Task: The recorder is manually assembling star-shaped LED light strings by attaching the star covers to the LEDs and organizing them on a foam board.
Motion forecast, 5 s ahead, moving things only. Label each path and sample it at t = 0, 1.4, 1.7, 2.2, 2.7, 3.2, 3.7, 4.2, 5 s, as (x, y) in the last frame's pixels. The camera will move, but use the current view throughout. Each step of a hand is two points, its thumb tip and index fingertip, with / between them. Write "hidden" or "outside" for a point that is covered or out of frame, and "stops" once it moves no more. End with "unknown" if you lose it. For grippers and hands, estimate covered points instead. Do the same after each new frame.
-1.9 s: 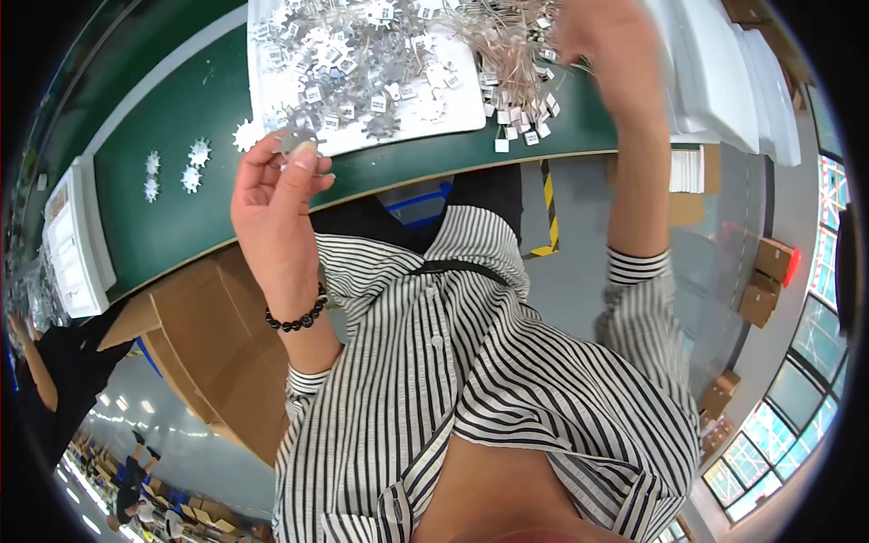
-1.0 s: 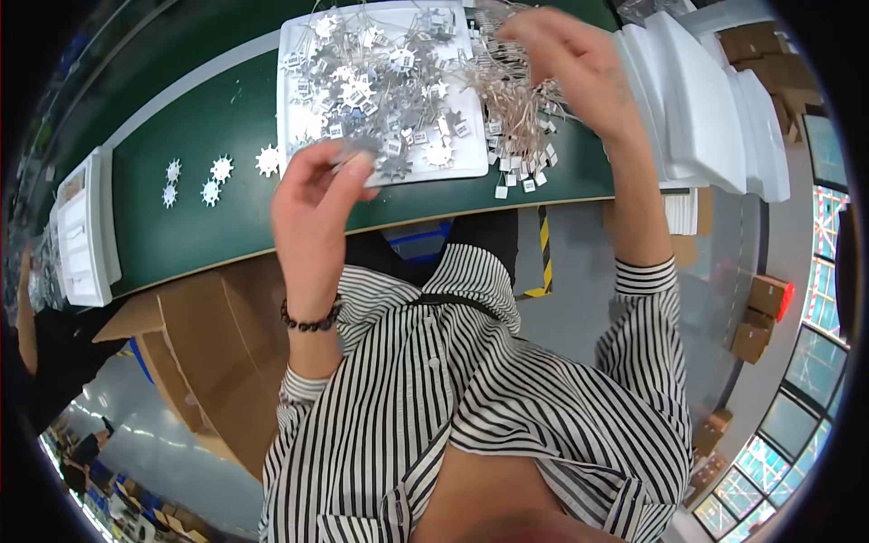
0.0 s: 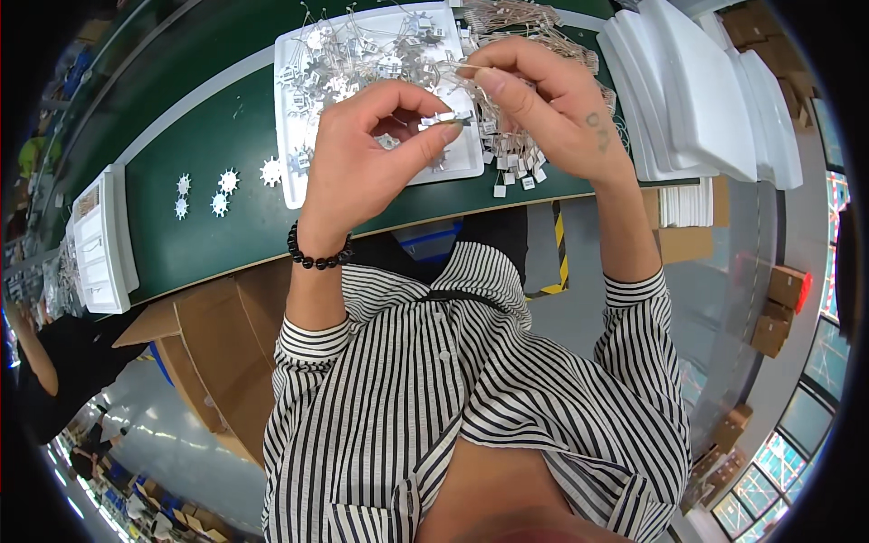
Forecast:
silver star ornament: (443, 121) (352, 93) (347, 90) (334, 102) (339, 108) (333, 116) (359, 142) (382, 167) (346, 84)
string loop with white tag: (464, 72) (406, 120) (398, 124) (390, 123) (378, 138) (402, 140) (396, 145) (394, 167) hidden
left hand: (447, 133)/(437, 113) (357, 111)/(338, 89) (355, 109)/(334, 87) (347, 116)/(322, 94) (357, 121)/(326, 102) (351, 127)/(318, 110) (374, 158)/(353, 131) (386, 185)/(366, 150) (360, 109)/(346, 91)
right hand: (492, 76)/(473, 73) (455, 166)/(439, 164) (447, 169)/(431, 173) (453, 154)/(431, 172) (440, 137)/(414, 162) (434, 138)/(410, 160) (416, 150)/(396, 155) (403, 186)/(397, 159) (457, 51)/(445, 58)

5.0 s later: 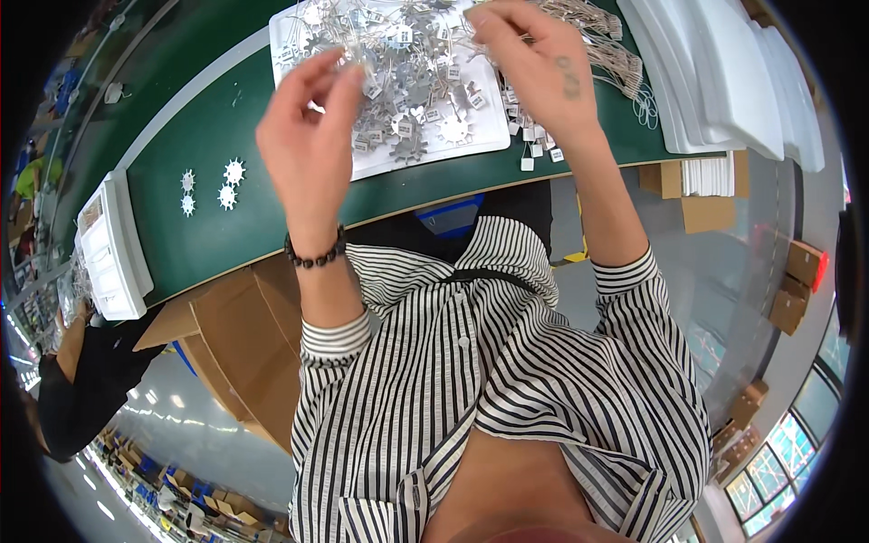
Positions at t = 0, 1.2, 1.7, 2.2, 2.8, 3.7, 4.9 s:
silver star ornament: hidden (267, 156) (276, 152) (294, 158) (296, 161) (301, 171) (345, 174)
string loop with white tag: hidden (490, 97) (414, 177) (363, 179) (347, 202) (357, 162) (366, 159)
left hand: (371, 83)/(353, 65) (283, 154)/(259, 144) (276, 164)/(249, 144) (299, 170)/(267, 153) (299, 175)/(271, 156) (298, 181)/(277, 161) (348, 195)/(324, 171)
right hand: (476, 15)/(463, 23) (510, 84)/(490, 72) (429, 189)/(409, 161) (418, 217)/(395, 210) (412, 221)/(383, 213) (430, 175)/(389, 165) (373, 191)/(378, 155)

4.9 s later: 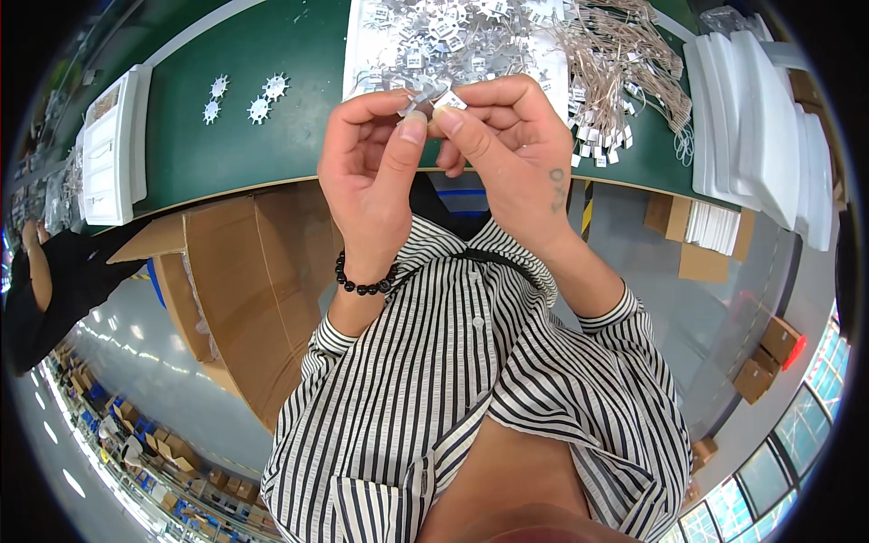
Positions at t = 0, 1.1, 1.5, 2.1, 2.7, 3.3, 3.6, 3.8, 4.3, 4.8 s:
silver star ornament: (422, 103) (488, 95) hidden hidden hidden hidden hidden hidden hidden hidden
silver star ornament: (259, 110) (259, 110) (259, 110) (259, 110) (258, 111) (300, 117) (362, 101) (355, 111) (343, 120) (465, 102)
string loop with white tag: hidden hidden hidden hidden (651, 131) (660, 142) (660, 133) (659, 131) (657, 147) (545, 170)
left hand: (414, 127)/(396, 97) (491, 101)/(476, 76) (358, 20)/(332, 11) (257, 105)/(234, 104) (264, 105)/(241, 107) (281, 102)/(278, 95) (345, 93)/(338, 83) (339, 105)/(333, 94) (327, 115)/(321, 103) (454, 112)/(432, 83)
right hand: (445, 129)/(457, 98) (621, 90)/(606, 73) (639, 122)/(637, 118) (703, 109)/(691, 101) (670, 131)/(665, 134) (644, 145)/(654, 148) (645, 137)/(657, 143) (647, 132)/(659, 138) (649, 158)/(659, 156) (543, 231)/(549, 207)

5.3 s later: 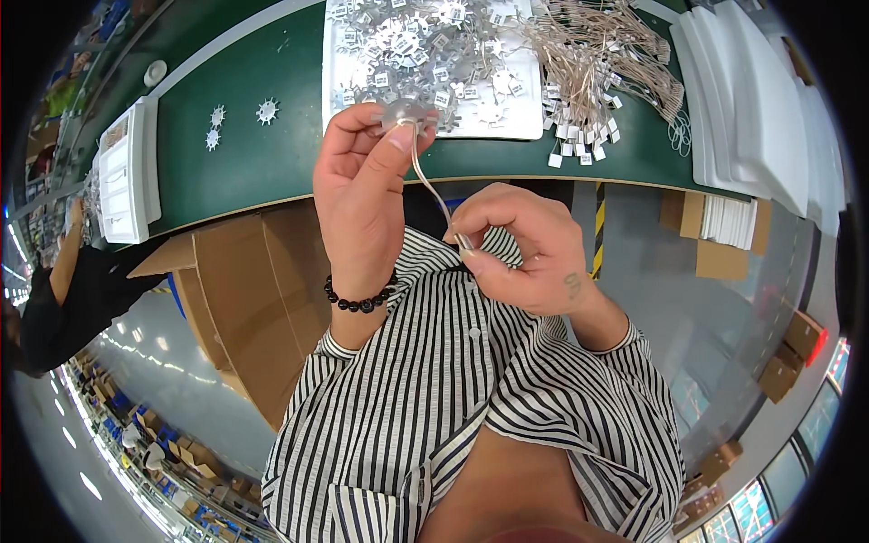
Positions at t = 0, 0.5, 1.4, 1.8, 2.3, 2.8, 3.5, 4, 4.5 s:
silver star ornament: (406, 117) (394, 125) (390, 126) (383, 125) stops
string loop with white tag: (437, 197) (428, 195) (412, 198) (413, 193) (407, 196) (403, 198) (392, 207) (386, 210) (391, 203)
left hand: (400, 139)/(378, 100) (400, 140)/(376, 100) (390, 141)/(369, 111) (386, 140)/(361, 112) (382, 143)/(354, 117) (381, 144)/(358, 116) (374, 146)/(360, 116) (377, 148)/(363, 115) (392, 133)/(373, 101)
right hand: (474, 257)/(461, 230) (464, 251)/(447, 224) (456, 248)/(442, 223) (457, 243)/(445, 220) (450, 249)/(438, 230) (441, 254)/(431, 239) (428, 254)/(416, 241) (423, 255)/(409, 242) (423, 238)/(410, 224)

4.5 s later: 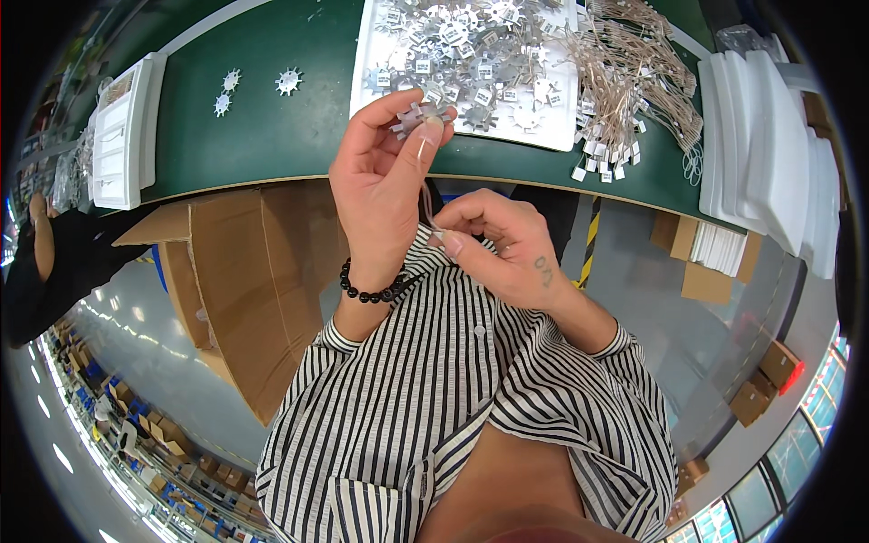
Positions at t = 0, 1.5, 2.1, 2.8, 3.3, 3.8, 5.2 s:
silver star ornament: (424, 117) (438, 129) (471, 139) (469, 163) (494, 212) (491, 170) hidden
silver star ornament: (288, 81) (288, 81) (288, 81) (288, 81) (288, 81) (288, 81) (299, 98)
string loop with white tag: (428, 204) (474, 193) (502, 179) (478, 171) (488, 165) hidden hidden
left hand: (437, 130)/(420, 93) (444, 145)/(437, 111) (456, 151)/(453, 120) (468, 186)/(473, 138) (483, 222)/(488, 171) (494, 179)/(487, 143) (309, 104)/(285, 88)
right hand: (451, 243)/(439, 227) (501, 224)/(492, 201) (526, 211)/(520, 192) (479, 189)/(490, 176) (496, 160)/(487, 167) (573, 115)/(556, 104) (657, 163)/(657, 158)

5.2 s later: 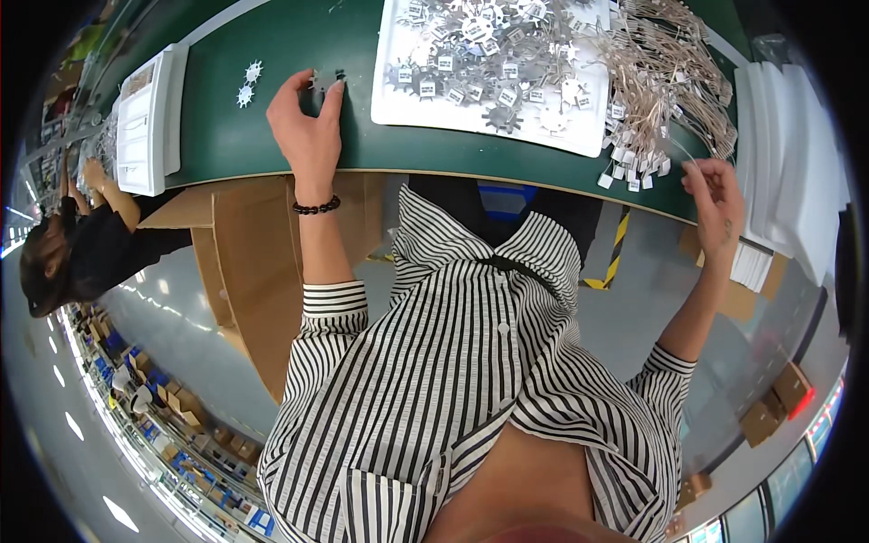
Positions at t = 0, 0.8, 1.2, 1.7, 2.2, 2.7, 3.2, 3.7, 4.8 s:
silver star ornament: (326, 83) (317, 80) (292, 100) (431, 92) (423, 99) (421, 91) (449, 105) (446, 98) (419, 71)
string loop with white tag: (683, 153) (706, 128) (724, 107) (523, 150) (529, 151) (481, 146) (500, 149) (469, 103) hidden
left hand: (337, 88)/(313, 72) (326, 89)/(306, 71) (308, 105)/(281, 88) (447, 115)/(410, 66) (443, 115)/(406, 67) (441, 109)/(415, 67) (468, 129)/(458, 87) (465, 131)/(442, 72) (430, 77)/(417, 49)
right hand: (690, 171)/(691, 167) (716, 101)/(717, 97) (720, 126)/(728, 112) (561, 225)/(568, 216) (559, 212)/(564, 196) (533, 211)/(534, 190) (516, 177)/(512, 159) (483, 140)/(478, 123) (725, 134)/(711, 105)

